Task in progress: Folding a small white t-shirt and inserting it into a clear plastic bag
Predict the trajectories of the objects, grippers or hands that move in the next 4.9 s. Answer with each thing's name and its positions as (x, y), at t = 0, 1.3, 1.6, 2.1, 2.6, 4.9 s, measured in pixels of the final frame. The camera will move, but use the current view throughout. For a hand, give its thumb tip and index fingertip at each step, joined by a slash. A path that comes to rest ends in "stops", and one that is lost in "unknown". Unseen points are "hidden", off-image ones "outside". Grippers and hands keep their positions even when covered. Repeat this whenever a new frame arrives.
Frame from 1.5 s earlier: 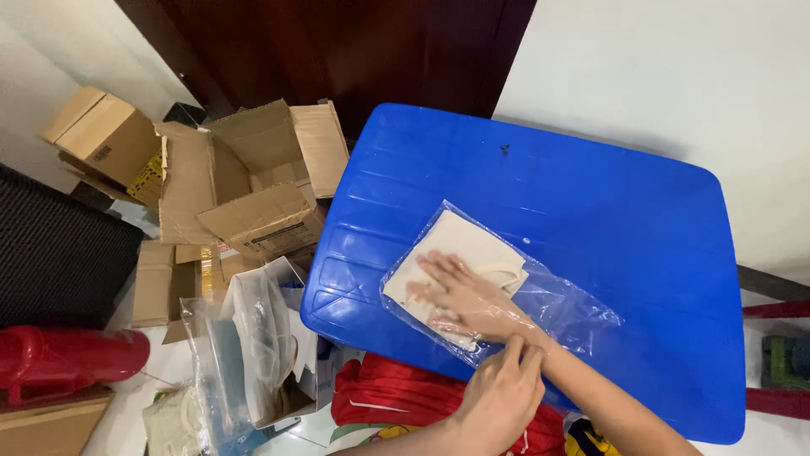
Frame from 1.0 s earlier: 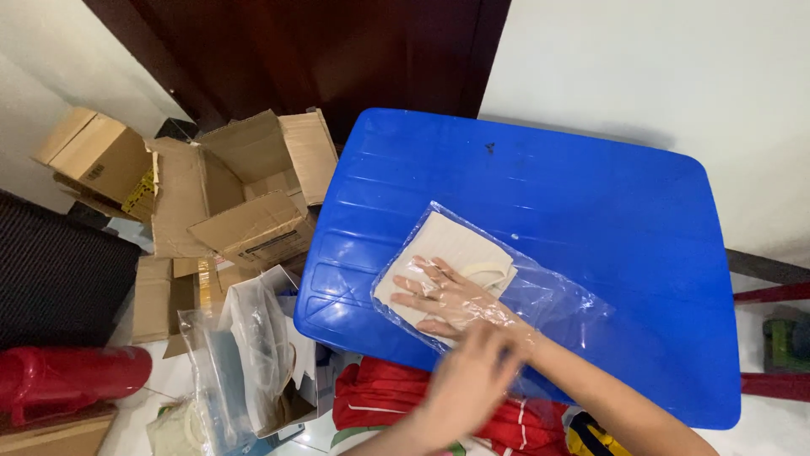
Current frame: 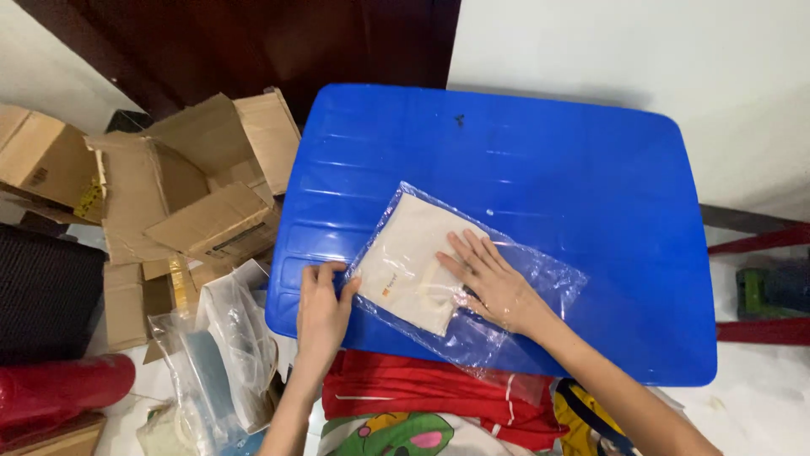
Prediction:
folded white t-shirt: (421, 262) (427, 258) (434, 249) (456, 234) (453, 250) (452, 250)
clear plastic bag with round logo: (456, 281) (460, 278) (462, 269) (467, 268) (461, 280) (461, 284)
left hand: (355, 280)/(342, 270) (382, 278)/(385, 258) (415, 250)/(406, 219) (476, 211)/(457, 192) (506, 437)/(527, 370) (470, 407)/(472, 409)
right hand: (451, 300)/(436, 256) (431, 287)/(412, 248) (447, 270)/(434, 238) (451, 268)/(441, 256) (467, 302)/(449, 311) (436, 258)/(491, 226)

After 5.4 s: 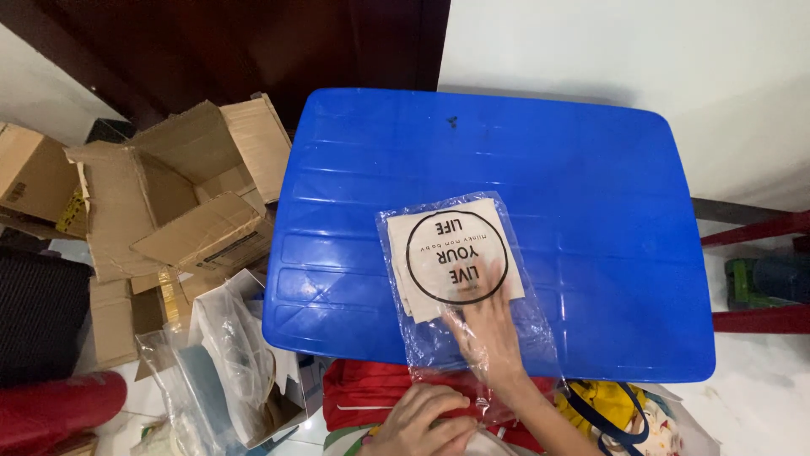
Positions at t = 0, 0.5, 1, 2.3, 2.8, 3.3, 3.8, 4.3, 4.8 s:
folded white t-shirt: (454, 258) (452, 262) (452, 262) (461, 316) stops
left hand: (470, 427)/(470, 420) (378, 399)/(384, 391) (392, 339)/(415, 324) (401, 203)/(402, 200) (392, 273)/(405, 285) (402, 301)/(386, 271) (400, 300)/(383, 267) (401, 311)/(405, 271) (410, 277)/(400, 272)
right hand: (442, 316)/(456, 271) (561, 411)/(570, 426) (540, 343)/(521, 335) (523, 211)/(521, 209) (535, 291)/(529, 284) (528, 312)/(523, 298) (525, 308)/(522, 299) (523, 249)/(526, 262) (518, 251)/(526, 264)

